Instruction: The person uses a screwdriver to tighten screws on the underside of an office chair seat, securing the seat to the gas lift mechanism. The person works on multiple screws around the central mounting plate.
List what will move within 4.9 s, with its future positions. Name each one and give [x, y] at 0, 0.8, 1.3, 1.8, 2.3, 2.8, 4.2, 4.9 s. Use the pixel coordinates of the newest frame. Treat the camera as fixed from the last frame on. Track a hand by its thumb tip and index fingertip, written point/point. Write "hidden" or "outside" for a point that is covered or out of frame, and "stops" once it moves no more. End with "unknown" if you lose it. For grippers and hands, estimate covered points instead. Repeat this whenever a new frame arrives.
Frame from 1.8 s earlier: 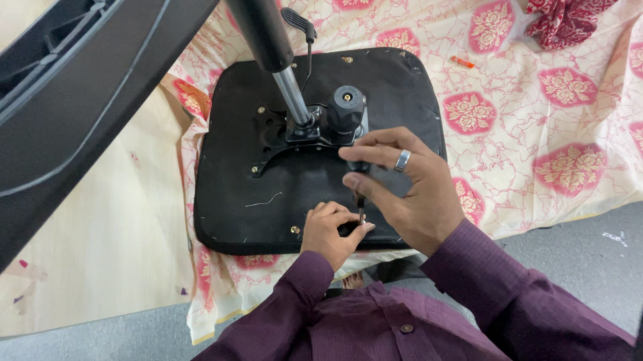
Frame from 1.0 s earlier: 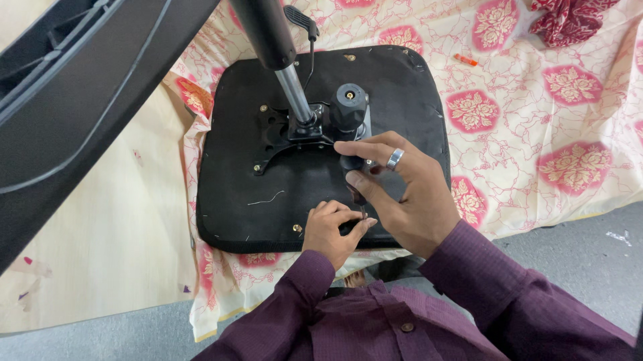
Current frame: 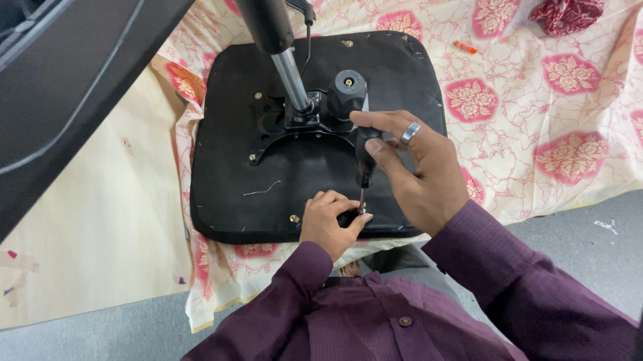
black-handled screwdriver: [366, 164] [364, 167] [367, 168] [369, 169] [369, 173] [371, 172] [379, 165] [402, 147]
left hand: [369, 218]/[360, 207] [369, 216]/[360, 207] [369, 216]/[360, 208] [370, 217]/[360, 207] [371, 218]/[361, 205] [376, 222]/[367, 207] [382, 217]/[362, 211] [378, 214]/[370, 204]
right hand: [373, 148]/[358, 122] [372, 158]/[360, 126] [373, 159]/[363, 127] [369, 165]/[370, 128] [369, 165]/[366, 139] [371, 165]/[360, 135] [388, 157]/[369, 128] [414, 123]/[412, 94]

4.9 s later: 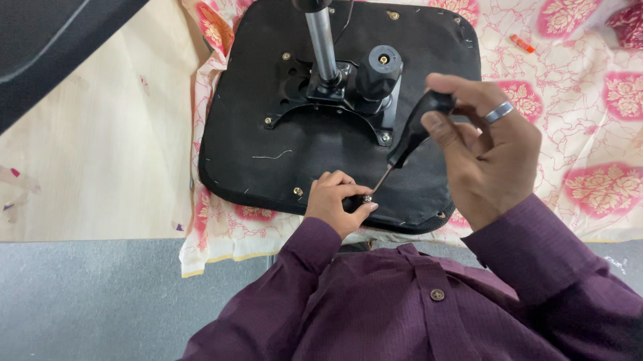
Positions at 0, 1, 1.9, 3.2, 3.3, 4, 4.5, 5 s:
black-handled screwdriver: [409, 142] [423, 136] [424, 137] [428, 134] stops
left hand: [375, 208]/[369, 195] [376, 202]/[365, 198] [370, 200]/[364, 195] [377, 200]/[362, 201] [379, 200]/[361, 202] [371, 203]/[371, 196] [378, 204]/[360, 205] [372, 208]/[364, 199]
right hand: [427, 118]/[432, 85] [433, 127]/[437, 98] [436, 124]/[439, 95] [440, 123]/[443, 95] stops

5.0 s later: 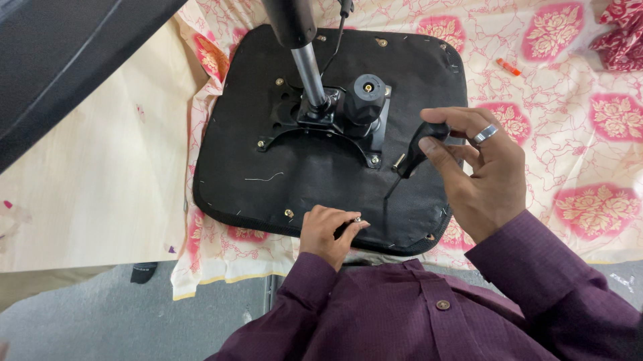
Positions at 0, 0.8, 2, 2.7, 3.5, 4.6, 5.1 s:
left hand: [365, 225]/[358, 216] [372, 221]/[360, 222] [374, 218]/[358, 215] [375, 221]/[372, 211] [365, 223]/[366, 212] [373, 221]/[363, 221] [368, 229]/[368, 215]
right hand: [425, 146]/[427, 120] [416, 149]/[416, 122] [417, 154]/[416, 125] [410, 153]/[408, 126] [418, 153]/[418, 127] [410, 149]/[408, 122] [415, 150]/[414, 123]

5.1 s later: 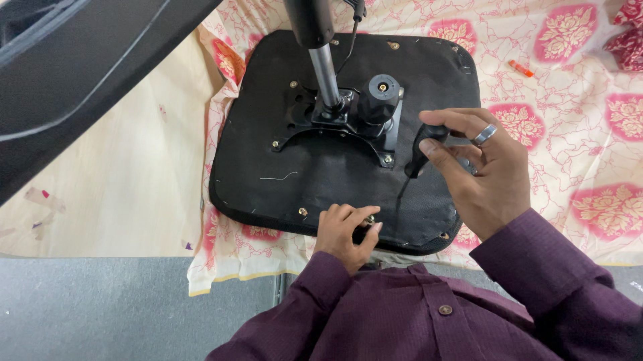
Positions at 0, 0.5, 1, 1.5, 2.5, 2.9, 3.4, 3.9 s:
left hand: [377, 229]/[376, 215] [386, 224]/[372, 218] [380, 217]/[368, 222] [375, 218]/[368, 218] [380, 223]/[369, 214] [379, 221]/[370, 217] [377, 220]/[375, 212] [386, 228]/[381, 203]

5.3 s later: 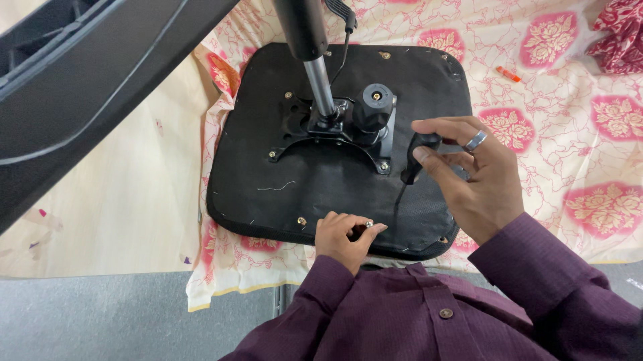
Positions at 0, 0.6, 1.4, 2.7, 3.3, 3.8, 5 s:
black-handled screwdriver: [415, 164] [415, 166] [410, 166] [416, 166] [426, 163] [424, 173] [401, 180]
right hand: [420, 155]/[417, 130] [419, 158]/[418, 132] [414, 158]/[413, 131] [422, 159]/[421, 134] [432, 164]/[440, 128] [427, 174]/[437, 138] [405, 174]/[417, 133]

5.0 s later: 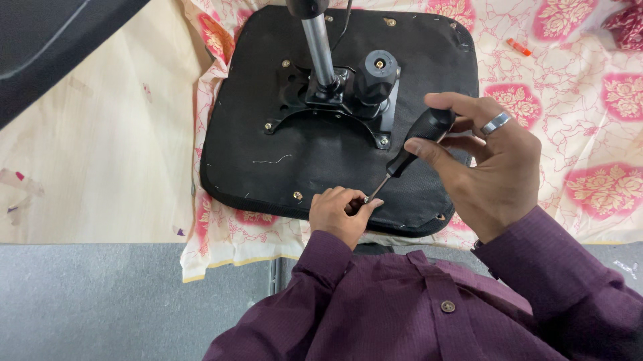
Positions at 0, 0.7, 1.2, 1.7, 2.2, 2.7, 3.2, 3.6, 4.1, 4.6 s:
black-handled screwdriver: [409, 153] [388, 163] [389, 160] [383, 164] [382, 165] [370, 164] [367, 167] [368, 164] [402, 143] [405, 147]
left hand: [381, 204]/[364, 203] [379, 204]/[362, 207] [372, 213]/[363, 205] [371, 208]/[365, 204] [369, 207]/[361, 205] [367, 210]/[364, 204] [367, 210]/[362, 205] [367, 209]/[362, 205] stops
right hand: [413, 147]/[428, 102] [374, 170]/[387, 129] [376, 162]/[399, 128] [369, 164]/[390, 131] [373, 173]/[389, 128] [366, 167]/[382, 127] [350, 170]/[368, 139] [374, 160]/[371, 125] [399, 149]/[424, 102] [397, 153]/[420, 111]

